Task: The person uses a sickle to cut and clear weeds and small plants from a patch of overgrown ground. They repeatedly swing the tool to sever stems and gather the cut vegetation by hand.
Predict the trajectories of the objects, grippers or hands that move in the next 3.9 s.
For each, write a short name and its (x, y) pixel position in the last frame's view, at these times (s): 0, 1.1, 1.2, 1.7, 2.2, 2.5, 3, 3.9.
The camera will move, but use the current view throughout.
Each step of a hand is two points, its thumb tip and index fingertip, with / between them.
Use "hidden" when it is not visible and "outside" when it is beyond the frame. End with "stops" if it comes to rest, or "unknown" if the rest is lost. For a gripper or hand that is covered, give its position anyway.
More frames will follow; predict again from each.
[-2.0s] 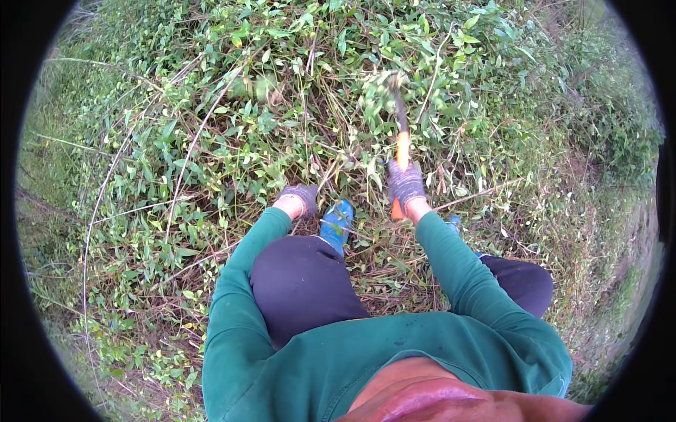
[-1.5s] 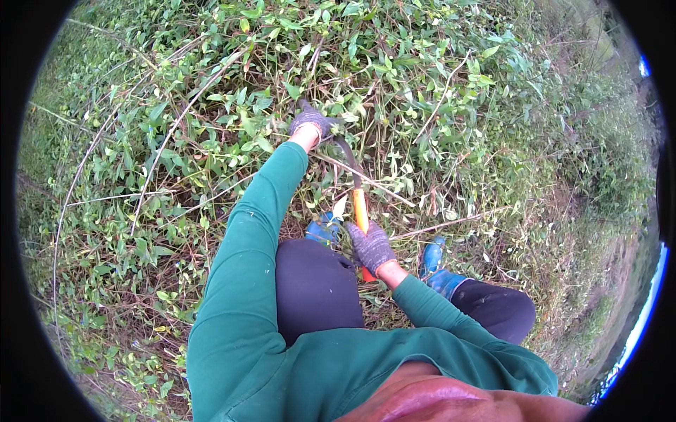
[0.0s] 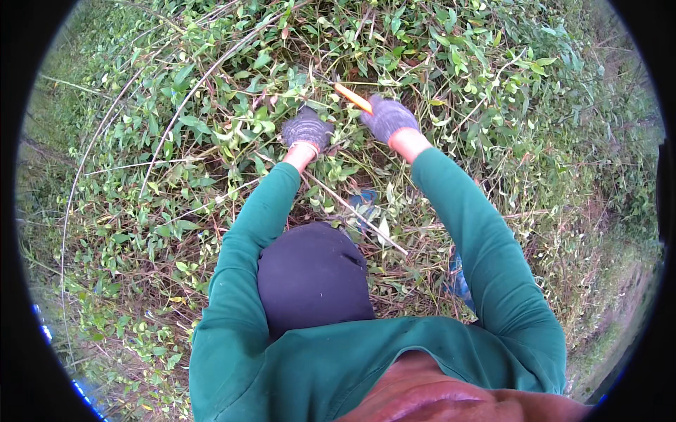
sickle with orange handle: (342, 91) (457, 205) (466, 192) (463, 169) (516, 210) (511, 194) (486, 193) (490, 216)
handful of leafy weeds: (306, 97) (372, 180) (381, 182) (385, 182) (423, 172) (413, 246) stops
left hand: (330, 124)/(308, 117) (356, 205)/(360, 183) (359, 210)/(365, 189) (361, 212)/(379, 188) (416, 177)/(432, 124) (471, 204)/(475, 162) (439, 135)/(400, 92) (443, 130)/(437, 131)
right hand: (362, 112)/(374, 110) (459, 224)/(467, 221) (466, 212)/(475, 210) (478, 188)/(484, 185) (519, 246)/(525, 241) (513, 228)/(521, 221) (463, 208)/(458, 224) (478, 256)/(474, 263)

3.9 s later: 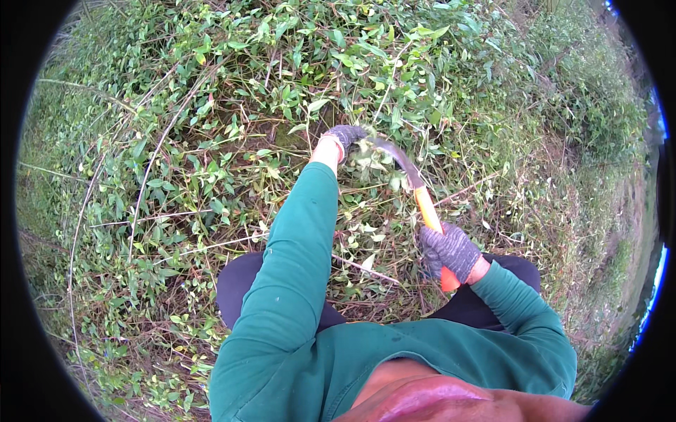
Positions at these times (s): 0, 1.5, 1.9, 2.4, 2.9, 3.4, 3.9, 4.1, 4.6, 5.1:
sickle with orange handle: (420, 192) (397, 223) (402, 262) (472, 186) (359, 215) (492, 207) (415, 183) (406, 245) (315, 248) (380, 200)
left hand: (364, 134)/(361, 137) (352, 178)/(348, 173) (346, 228)/(343, 220) (385, 241)/(385, 203) (353, 194)/(343, 155) (360, 202)/(354, 162) (358, 195)/(347, 154) (342, 188)/(332, 147) (333, 163)/(322, 123) (353, 177)/(335, 137)
right hand: (423, 232)/(424, 240) (393, 244)/(396, 246) (392, 287)/(399, 297) (450, 192)/(445, 202) (348, 241)/(353, 242) (495, 226)/(504, 224) (403, 204)/(408, 211) (402, 272)/(407, 281) (329, 263)/(336, 250) (395, 217)/(405, 209)

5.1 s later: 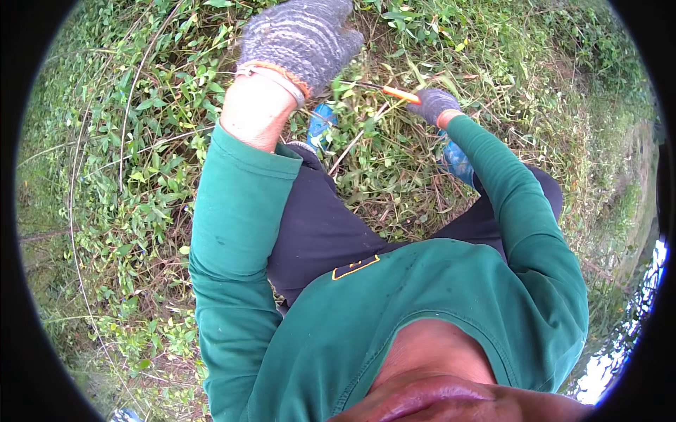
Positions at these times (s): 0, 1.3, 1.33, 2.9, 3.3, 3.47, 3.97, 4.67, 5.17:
sickle with orange handle: (389, 91) (524, 111) (539, 123) (531, 199) (550, 178) (576, 163) (464, 85) (396, 114) (447, 66)
pile of cut weeds: (389, 148) (506, 85) (525, 99) (560, 161) stops
left hand: (360, 35)/(338, 3) (376, 73)/(374, 41) (378, 73)/(377, 40) (390, 94)/(398, 63) (414, 92)/(418, 65) (417, 89)/(419, 61) (404, 72)/(400, 46) (404, 80)/(405, 51) (405, 89)/(409, 57)
right hand: (406, 108)/(416, 101) (537, 130)/(538, 134) (544, 140)/(546, 143) (517, 210)/(518, 216) (530, 192)/(529, 193) (555, 178)/(551, 173) (457, 113)/(456, 117) (389, 136)/(391, 141) (431, 85)/(433, 93)

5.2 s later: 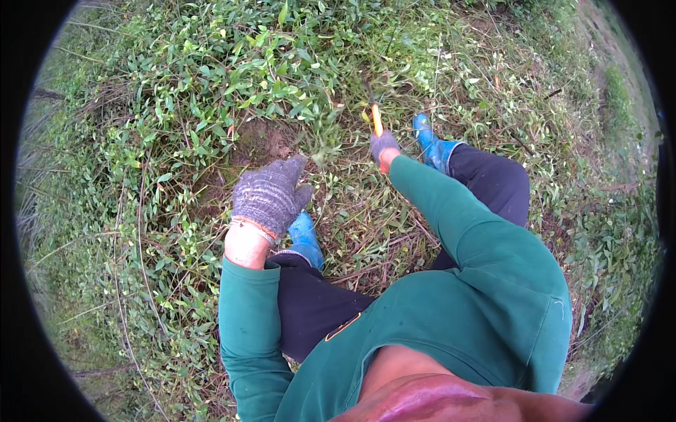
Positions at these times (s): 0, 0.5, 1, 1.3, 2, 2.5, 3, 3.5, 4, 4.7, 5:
sickle with orange handle: (376, 111) (382, 138) (401, 164) (400, 188) (400, 158) (429, 102) (386, 199) (346, 199) (509, 92) (530, 115) (476, 83)
left hand: (309, 190)/(301, 160) (317, 186)/(309, 158) (315, 190)/(306, 159) (321, 181)/(314, 154) (321, 202)/(317, 173) (322, 201)/(318, 171) (325, 202)/(320, 170) (315, 197)/(310, 167) (318, 204)/(311, 177) (325, 208)/(322, 181) (324, 206)/(322, 180)
right hand: (372, 137)/(380, 141) (381, 171)/(390, 172) (397, 187)/(403, 190) (395, 218)/(403, 222) (390, 183)/(396, 187) (409, 126)/(414, 130) (376, 229)/(380, 237) (377, 199)/(383, 188) (502, 109)/(511, 114) (537, 133)/(541, 133) (482, 110)/(491, 115)

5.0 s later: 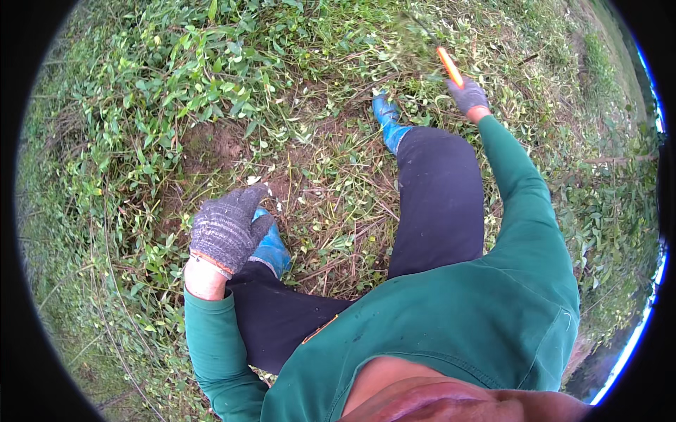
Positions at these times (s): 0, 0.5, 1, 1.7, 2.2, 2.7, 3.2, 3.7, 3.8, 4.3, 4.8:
sickle with orange handle: (443, 54) (501, 147) (468, 82) (275, 82) (240, 169) (306, 82) (283, 94) (289, 98) (287, 101) (133, 96) (129, 192)
left hand: (267, 217)/(262, 188) (273, 204)/(265, 186) (252, 194)/(240, 171) (197, 170)/(184, 158) (333, 184)/(325, 145) (245, 159)/(240, 164) (231, 154)/(227, 146) (231, 181)/(228, 175) (230, 176)/(227, 169) (213, 170)/(211, 156) (172, 264)/(167, 257)
right hand: (451, 83)/(461, 88) (504, 169)/(510, 170) (457, 114)/(460, 122) (306, 125)/(312, 123) (289, 191)/(285, 176) (316, 117)/(326, 124) (300, 126)/(309, 127) (304, 127)/(318, 131) (306, 132)/(320, 135) (203, 135)/(219, 137) (179, 212)/(191, 214)

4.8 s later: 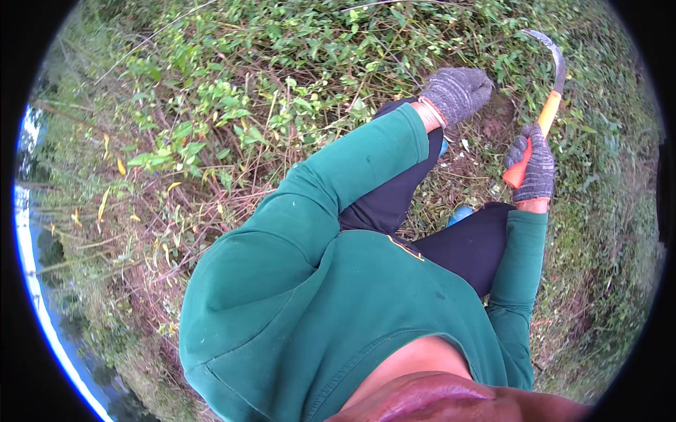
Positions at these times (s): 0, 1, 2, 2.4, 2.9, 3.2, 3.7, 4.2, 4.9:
sickle with orange handle: (553, 98) (559, 141) (475, 159) (491, 142) (484, 143) (476, 147) (437, 169) (315, 176) (281, 124)
left hand: (489, 95)/(485, 88) (477, 134)/(490, 130) (493, 163)/(485, 163) (496, 151)/(488, 153) (490, 153)/(482, 152) (478, 153)/(464, 151) (430, 277)/(426, 278) (375, 298)/(377, 298) (250, 248)/(245, 252)
right hand: (533, 126)/(529, 132) (547, 148)/(538, 152) (481, 182)/(477, 189) (494, 173)/(489, 176) (491, 181)/(490, 183) (485, 185)/(490, 187) (459, 207)/(467, 203) (354, 224)/(361, 218) (280, 179)/(288, 176)

